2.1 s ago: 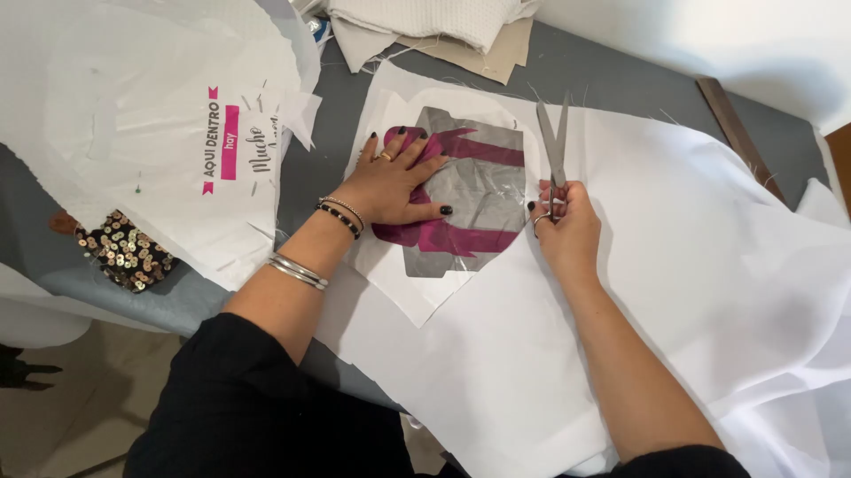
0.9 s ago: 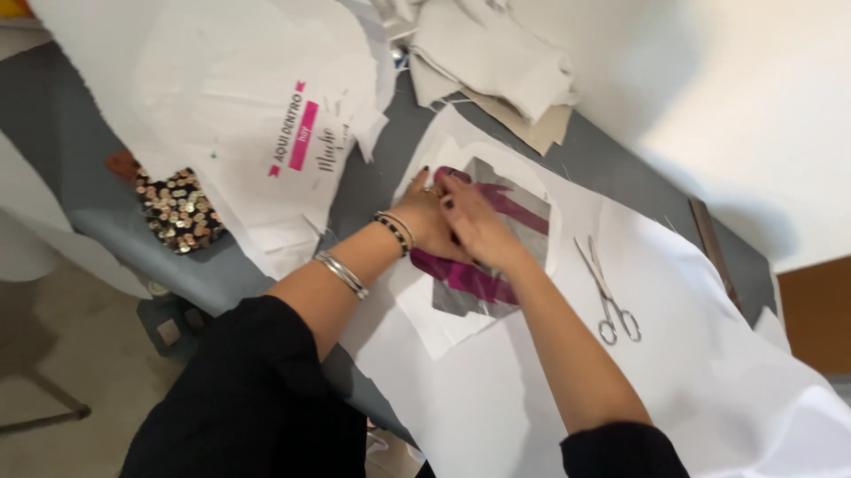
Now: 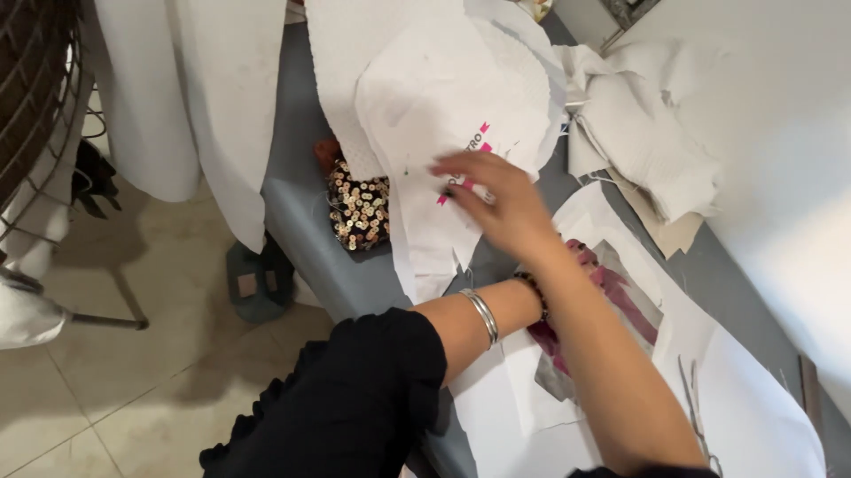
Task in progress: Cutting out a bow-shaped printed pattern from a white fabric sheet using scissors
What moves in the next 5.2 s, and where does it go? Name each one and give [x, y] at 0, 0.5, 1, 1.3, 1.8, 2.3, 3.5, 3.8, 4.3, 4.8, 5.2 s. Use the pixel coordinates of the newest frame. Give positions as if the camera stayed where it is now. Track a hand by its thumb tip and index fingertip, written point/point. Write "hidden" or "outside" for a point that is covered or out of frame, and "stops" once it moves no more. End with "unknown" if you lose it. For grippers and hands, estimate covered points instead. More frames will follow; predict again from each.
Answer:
small sewing pin: [406, 173] [390, 168] [422, 185] [419, 188] [421, 196] hidden [593, 247] [592, 247] [605, 250] stops
left hand: [591, 339]/[577, 291] [569, 310]/[603, 288] [567, 315]/[599, 286] [566, 321]/[598, 285] [567, 322]/[598, 286] [582, 331]/[601, 287] [543, 230]/[546, 200] [543, 223]/[546, 208] [595, 233]/[555, 187] [598, 241]/[571, 196] [600, 278]/[586, 240]
right hand: [447, 186]/[433, 170] [394, 173]/[385, 168] [425, 193]/[426, 188] [423, 193]/[410, 179] [430, 205]/[424, 193] [496, 213]/[489, 167] [598, 255]/[600, 249] [597, 257]/[597, 250] [612, 256]/[612, 252] stops

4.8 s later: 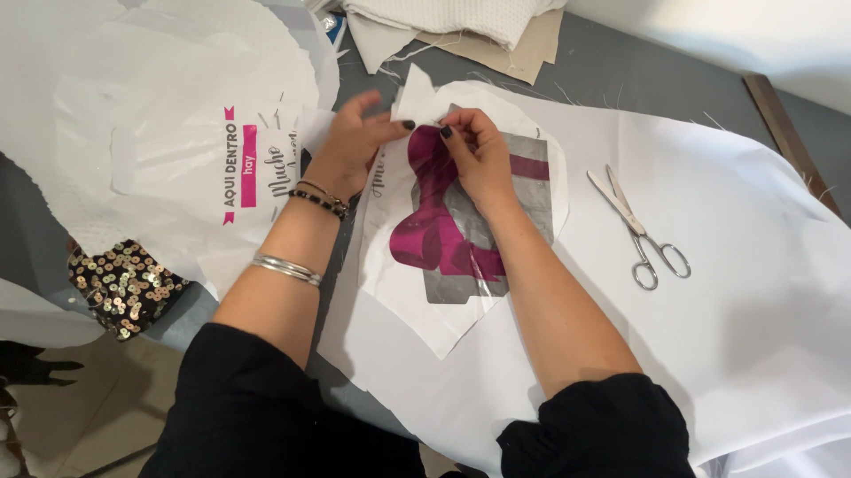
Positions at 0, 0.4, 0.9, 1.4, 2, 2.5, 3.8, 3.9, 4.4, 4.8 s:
small sewing pin: [440, 126] [440, 125] [436, 162] [435, 158] [440, 158] [439, 156] hidden hidden hidden hidden
small sewing pin: hidden hidden hidden hidden hidden hidden hidden hidden [280, 119] [295, 107]
left hand: [410, 129]/[378, 97] [444, 161]/[421, 129] [431, 163]/[411, 144] [438, 164]/[419, 152] [438, 165]/[431, 139] [382, 142]/[370, 85] [444, 166]/[432, 133] [433, 160]/[421, 133] [375, 152]/[382, 152] [243, 114]/[237, 82]
right hand: [447, 129]/[444, 125] [444, 125]/[444, 122] [450, 171]/[445, 162] [446, 169]/[443, 161] [450, 161]/[446, 154] [435, 164]/[448, 141] [294, 118]/[271, 115] [282, 112]/[269, 108] [284, 116]/[275, 118] [298, 118]/[294, 111]

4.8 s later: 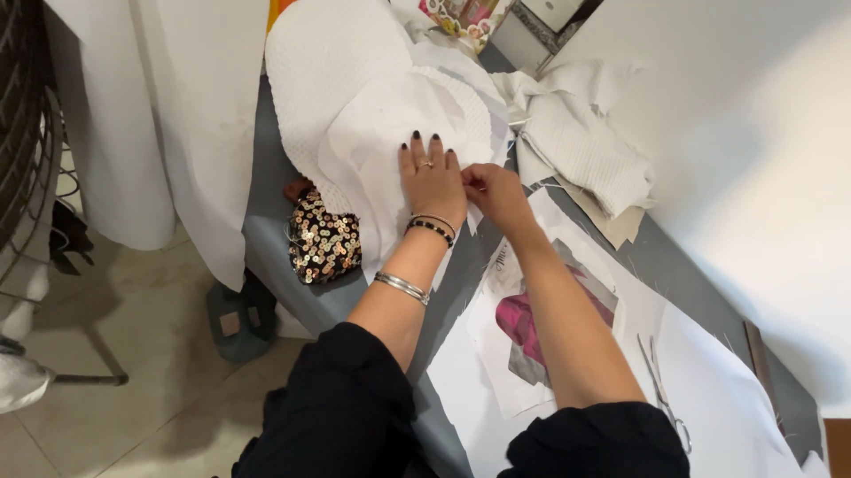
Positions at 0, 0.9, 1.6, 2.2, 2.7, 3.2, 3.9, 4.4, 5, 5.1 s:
small sewing pin: [464, 182] [459, 201] [455, 206] [647, 329] [641, 341] [612, 358] [608, 360] [603, 358] stops
left hand: [447, 174]/[449, 150] [442, 203]/[451, 156] [453, 218]/[454, 160] [508, 210]/[506, 152] [592, 360]/[601, 340] [589, 379]/[595, 339] stops
right hand: [461, 190]/[461, 184] [453, 203]/[461, 206] [452, 207]/[462, 214] [653, 345]/[642, 327] [643, 349]/[648, 342] [614, 364]/[617, 359] [615, 371]/[611, 364] [610, 368]/[606, 362] stops

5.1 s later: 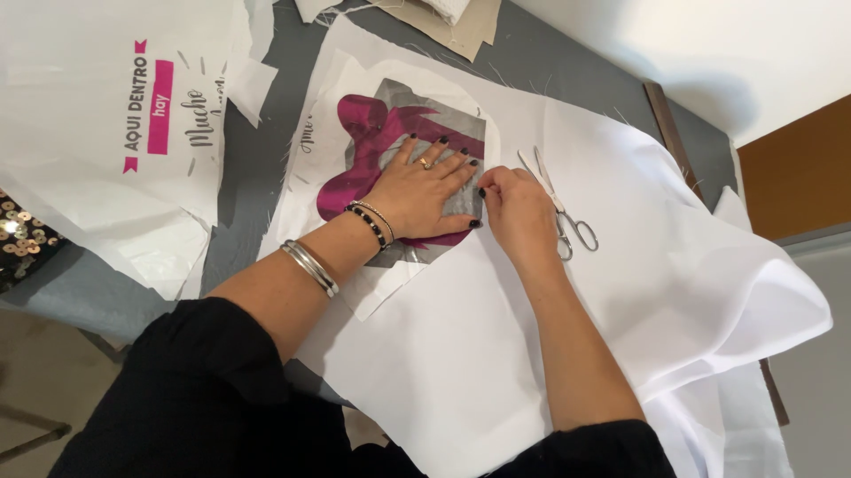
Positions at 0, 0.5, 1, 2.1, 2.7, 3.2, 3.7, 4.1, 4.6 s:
large white fabric sheet: [519, 270] [519, 270] [519, 270] [519, 270] [519, 270] [524, 281] [528, 283] [584, 308] [584, 308]
left hand: [473, 222]/[468, 169] [473, 215]/[469, 168] [467, 191]/[455, 188] [448, 193]/[436, 193] [446, 192]/[438, 192] [445, 196]/[464, 182] [450, 198]/[462, 184] [460, 211]/[467, 181] [460, 212]/[470, 182]
right hand: [492, 194]/[484, 189] [486, 192]/[482, 187] [486, 190]/[482, 187] [481, 196]/[481, 189] [472, 193]/[474, 192] [497, 177]/[504, 177] [510, 171]/[507, 173] [503, 152]/[520, 129] [508, 175]/[524, 142]

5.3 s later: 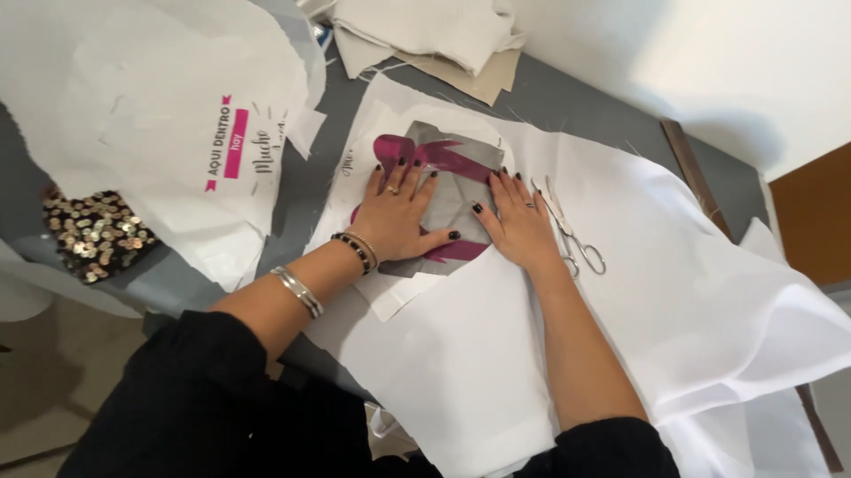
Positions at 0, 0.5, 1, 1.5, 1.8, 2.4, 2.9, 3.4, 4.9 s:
metal scissors: [564, 227] [564, 227] [565, 235] [657, 249] [842, 346] [841, 323] [719, 312] [557, 296] [617, 246]
bow-printed plastic pattern: [423, 202] [423, 202] [423, 202] [423, 202] [405, 210] [419, 221] [414, 183] [377, 238] [459, 346]
large white fabric sheet: [585, 289] [585, 289] [585, 289] [585, 289] [572, 298] [575, 290] [617, 154] [555, 204] [622, 225]
left hand: [455, 237]/[432, 179] [362, 316]/[353, 249] [286, 356]/[299, 324] [338, 203]/[341, 164] [385, 121]/[355, 87] [431, 116]/[414, 107] [300, 190]/[320, 195] [285, 251]/[302, 226] [473, 220]/[480, 190]
right hand: [475, 206]/[490, 177] [474, 205]/[491, 175] [582, 264]/[580, 237] [647, 275]/[642, 275] [778, 341]/[840, 333] [813, 334]/[823, 339] [721, 116]/[739, 114] [537, 334]/[544, 292] [593, 255]/[605, 261]

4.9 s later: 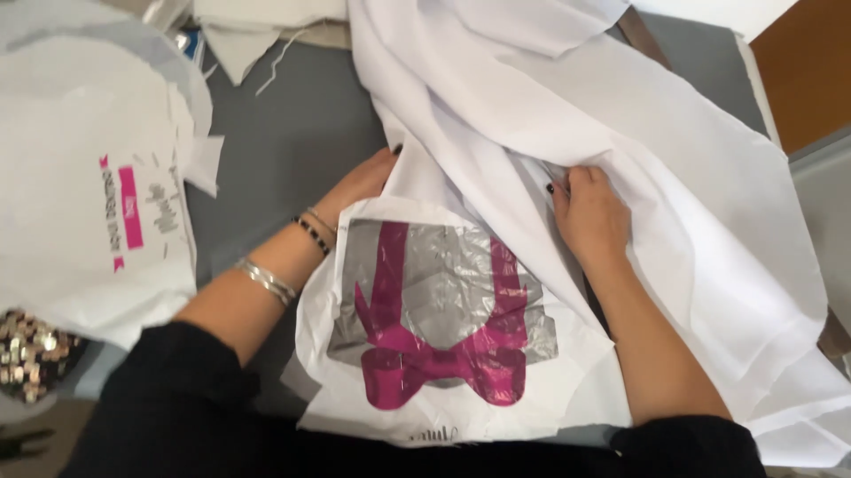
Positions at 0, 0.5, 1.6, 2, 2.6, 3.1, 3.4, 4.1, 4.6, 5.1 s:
metal scissors: [562, 181] [634, 171] [635, 201] [608, 314] [578, 405] outside outside outside outside outside
bow-printed plastic pattern: [441, 316] [376, 286] [388, 297] [385, 319] [378, 315] [368, 317] [368, 317] [368, 317] [363, 313] [358, 312]
large white fabric sheet: [572, 149] [561, 184] [537, 196] [541, 260] [536, 276] [531, 307] [531, 307] [531, 307] [530, 308] [518, 304]
left hand: [417, 189]/[419, 152] [243, 142]/[250, 128] [256, 171]/[255, 146] [329, 451]/[350, 416] [303, 436]/[339, 421] outside outside [493, 477]/[500, 463] [464, 408]/[469, 419] [464, 409]/[474, 413]
right hand: [555, 186]/[570, 187] [633, 171]/[647, 174] [635, 206]/[647, 193] [584, 332]/[581, 296] [599, 412]/[583, 394] outside outside outside outside outside

